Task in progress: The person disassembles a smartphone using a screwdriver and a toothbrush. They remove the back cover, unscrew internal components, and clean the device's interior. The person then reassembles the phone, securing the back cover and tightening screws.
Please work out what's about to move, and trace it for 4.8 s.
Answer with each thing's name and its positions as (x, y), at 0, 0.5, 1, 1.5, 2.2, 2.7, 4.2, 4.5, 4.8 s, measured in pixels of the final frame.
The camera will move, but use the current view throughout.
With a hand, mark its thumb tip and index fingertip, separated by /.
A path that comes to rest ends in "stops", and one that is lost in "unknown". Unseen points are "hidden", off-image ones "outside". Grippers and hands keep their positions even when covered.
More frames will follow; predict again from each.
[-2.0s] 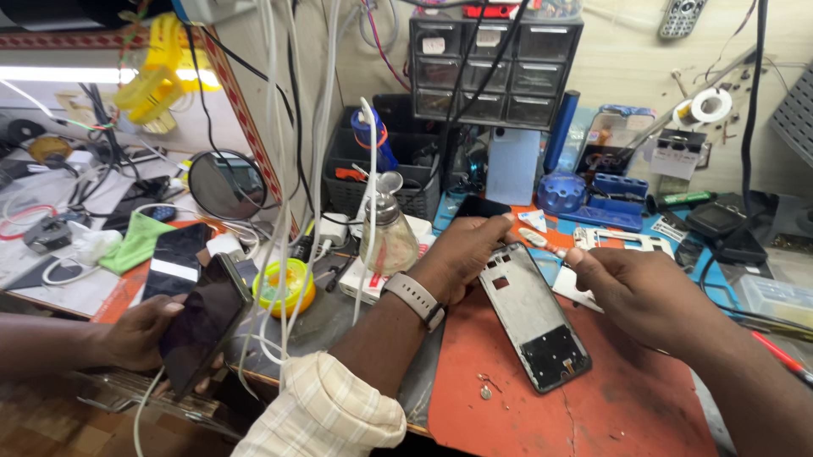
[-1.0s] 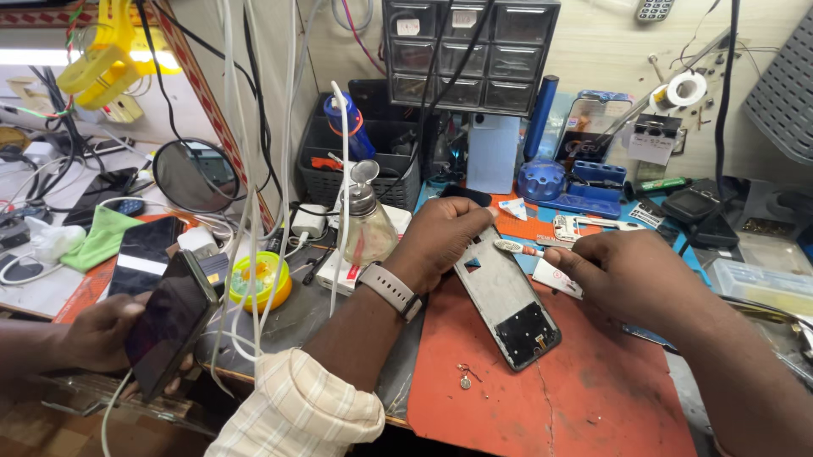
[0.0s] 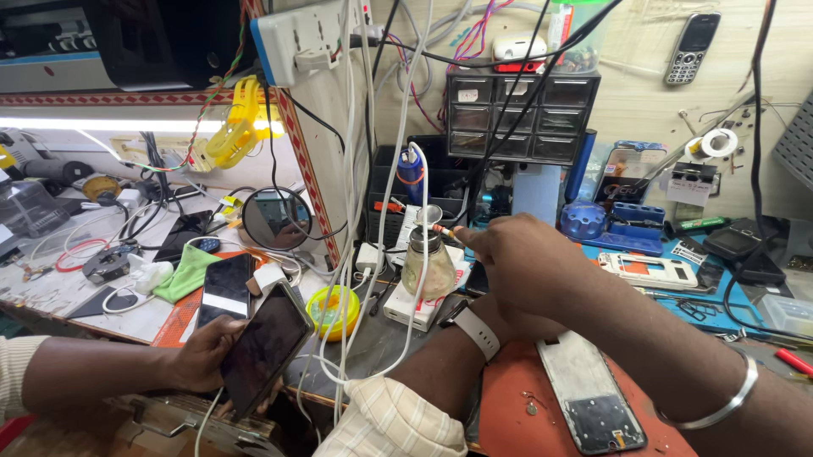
orange and white toothbrush: (450, 234) (445, 232) (626, 369) (608, 379) (654, 453) (617, 399) hidden hidden (622, 396)
left hand: (571, 317)/(580, 300) (573, 319)/(581, 306) (556, 323)/(564, 322) (555, 321)/(561, 321) (561, 317)/(556, 318) (561, 318)/(556, 320) (549, 321)/(544, 323) (548, 323)/(545, 325) (557, 320)/(552, 321)
right hand: (494, 261)/(456, 230) (483, 252)/(458, 239) (657, 406)/(637, 370) outside/(623, 395) outside outside/(644, 419) outside outside outside/(650, 418)

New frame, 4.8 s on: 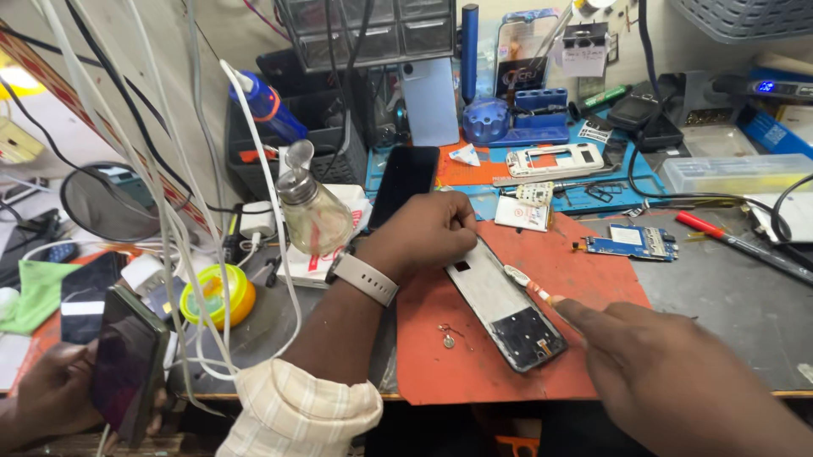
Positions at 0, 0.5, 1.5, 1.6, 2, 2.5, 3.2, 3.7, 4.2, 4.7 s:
grey and black smartphone frame: (503, 305) (503, 308) (499, 303) (498, 305) (497, 298) (495, 304) (501, 308) (495, 310) (495, 307) (486, 307)
orange and white toothbrush: (544, 296) (540, 311) (524, 287) (556, 327) (540, 310) (546, 328) (563, 335) (503, 266) (502, 260) (510, 293)
left hand: (468, 238)/(465, 240) (466, 240)/(462, 243) (470, 235)/(461, 242) (470, 232)/(461, 239) (468, 232)/(460, 238) (470, 239)/(463, 245) (450, 242)/(435, 259) (457, 252)/(442, 268) (462, 250)/(445, 266) (457, 247)/(443, 255)
right hand: (603, 354)/(573, 309) (574, 351)/(537, 309) (572, 342)/(540, 302) (612, 400)/(584, 341) (600, 381)/(558, 322) (613, 411)/(570, 342) (642, 416)/(595, 355) (525, 297)/(537, 310) (529, 293)/(525, 292) (569, 362)/(523, 304)

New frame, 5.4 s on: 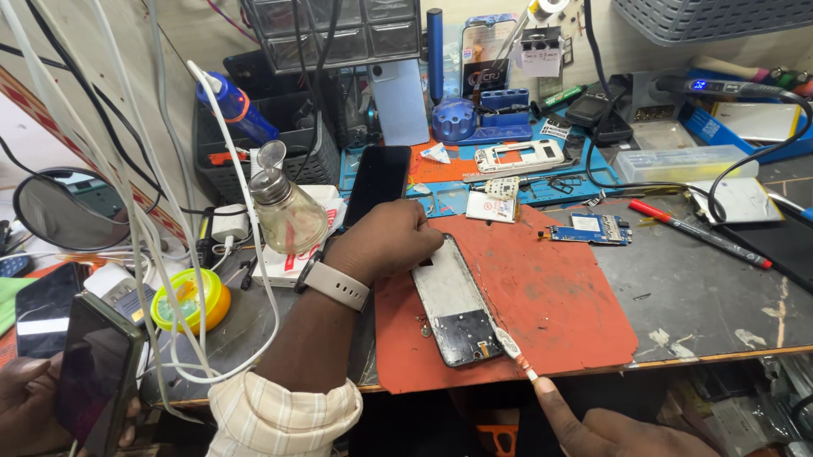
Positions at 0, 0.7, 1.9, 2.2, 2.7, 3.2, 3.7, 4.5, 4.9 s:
grey and black smartphone frame: (455, 301) (450, 301) (448, 304) (457, 292) (409, 308) (416, 313) (416, 312) (428, 298) (434, 317)
orange and white toothbrush: (525, 364) (468, 387) (480, 298) (464, 244) (509, 306) (475, 273) (488, 283) (489, 272) (528, 265)
left hand: (430, 240)/(414, 248) (430, 240)/(419, 249) (433, 237)/(422, 243) (429, 245)/(418, 247) (449, 272)/(453, 252) (449, 284)/(422, 265) (444, 283)/(416, 268) (432, 282)/(448, 266) (440, 290)/(466, 261)
right hand: (587, 454)/(549, 412) (523, 450)/(492, 409) (533, 361)/(495, 301) (485, 282)/(472, 260) (571, 378)/(534, 318) (525, 322)/(487, 281) (541, 342)/(510, 296) (532, 325)/(506, 281) (503, 263)/(499, 220)

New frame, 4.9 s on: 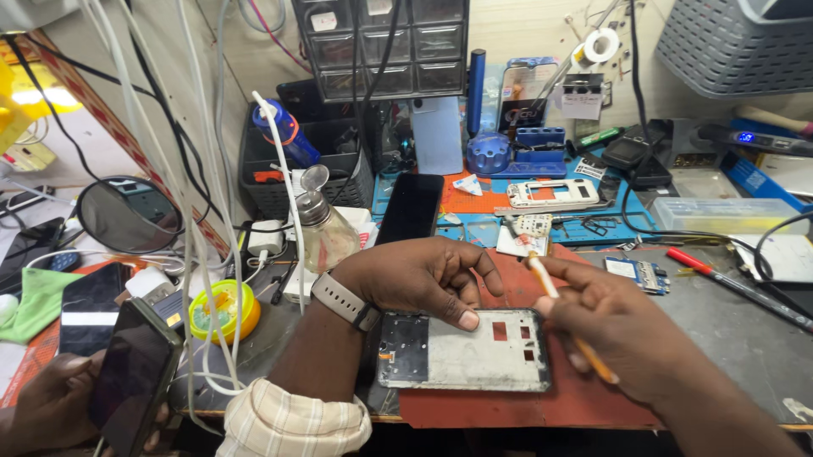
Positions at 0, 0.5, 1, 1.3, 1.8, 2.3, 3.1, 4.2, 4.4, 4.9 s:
grey and black smartphone frame: (462, 349) (484, 331) (486, 332) (483, 331) (482, 327) (484, 332) (491, 335) (477, 332) (479, 333) (474, 328)
orange and white toothbrush: (559, 305) (569, 307) (571, 362) (520, 319) (496, 297) (496, 297) (496, 300) (469, 289) (576, 362) (548, 290)
left hand: (471, 323)/(497, 296) (467, 280)/(466, 268) (470, 289)/(460, 277) (470, 287)/(461, 272) (459, 289)/(465, 259) (455, 296)/(461, 265) (460, 298)/(467, 261) (450, 296)/(460, 257) (449, 301)/(457, 263) (452, 290)/(461, 258)
right hand: (534, 301)/(530, 257) (578, 351)/(583, 302) (629, 437)/(592, 365) (602, 389)/(540, 322) (557, 353)/(516, 322) (562, 350)/(516, 309) (554, 350)/(512, 305) (524, 328)/(481, 298) (624, 373)/(579, 333) (572, 309)/(554, 269)

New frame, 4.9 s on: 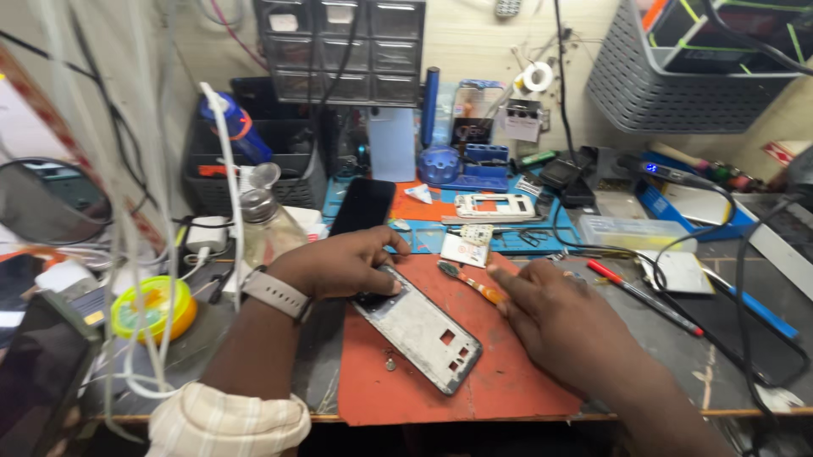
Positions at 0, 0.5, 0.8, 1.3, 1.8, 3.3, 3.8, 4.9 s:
grey and black smartphone frame: (418, 329) (418, 333) (420, 334) (420, 338) (418, 338) (411, 344) (403, 355) (404, 354)
orange and white toothbrush: (489, 292) (486, 326) stops
silver precision screwdriver: (504, 230) (504, 230) (501, 227) (496, 222) (491, 217) (487, 290) (481, 276) (475, 284)
left hand: (399, 290)/(410, 260) (400, 292)/(407, 261) (399, 291)/(407, 259) (400, 293)/(407, 258) (399, 294)/(405, 259) (390, 296)/(380, 295) (396, 304)/(408, 302) (394, 307)/(407, 303)
right hand: (509, 312)/(496, 273) (552, 265)/(546, 246) (498, 236)/(488, 228) (497, 240)/(483, 215) (497, 229)/(492, 202) (443, 313)/(450, 304) (442, 301)/(436, 296) (439, 310)/(435, 306)

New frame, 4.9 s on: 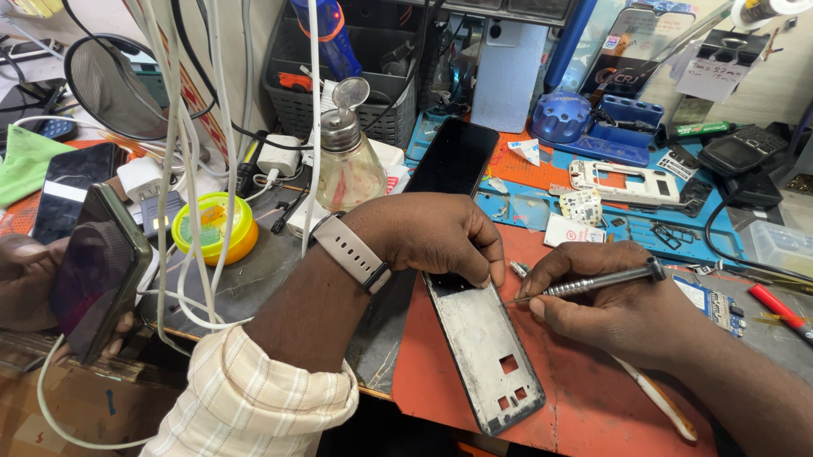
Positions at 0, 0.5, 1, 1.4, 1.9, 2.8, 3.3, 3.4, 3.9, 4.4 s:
silver precision screwdriver: (591, 283) (593, 285) (592, 285) (608, 268) (621, 321) (608, 322) (714, 335) (706, 337) (675, 346) (650, 353)
left hand: (481, 289)/(497, 288) (482, 292)/(497, 290) (480, 288)/(495, 288) (489, 288)/(497, 286) (495, 282)/(493, 281) (494, 284)/(493, 285) (495, 285)/(492, 288) (497, 285)/(493, 289) (499, 276)/(495, 280) (489, 274)/(481, 279)
right hand: (539, 306)/(533, 299) (537, 311)/(532, 303) (536, 310)/(530, 302) (550, 285)/(542, 274) (549, 333)/(549, 321) (547, 337)/(544, 327) (590, 347)/(581, 337) (622, 400)/(611, 386) (683, 438)/(664, 417) (586, 360)/(587, 352)

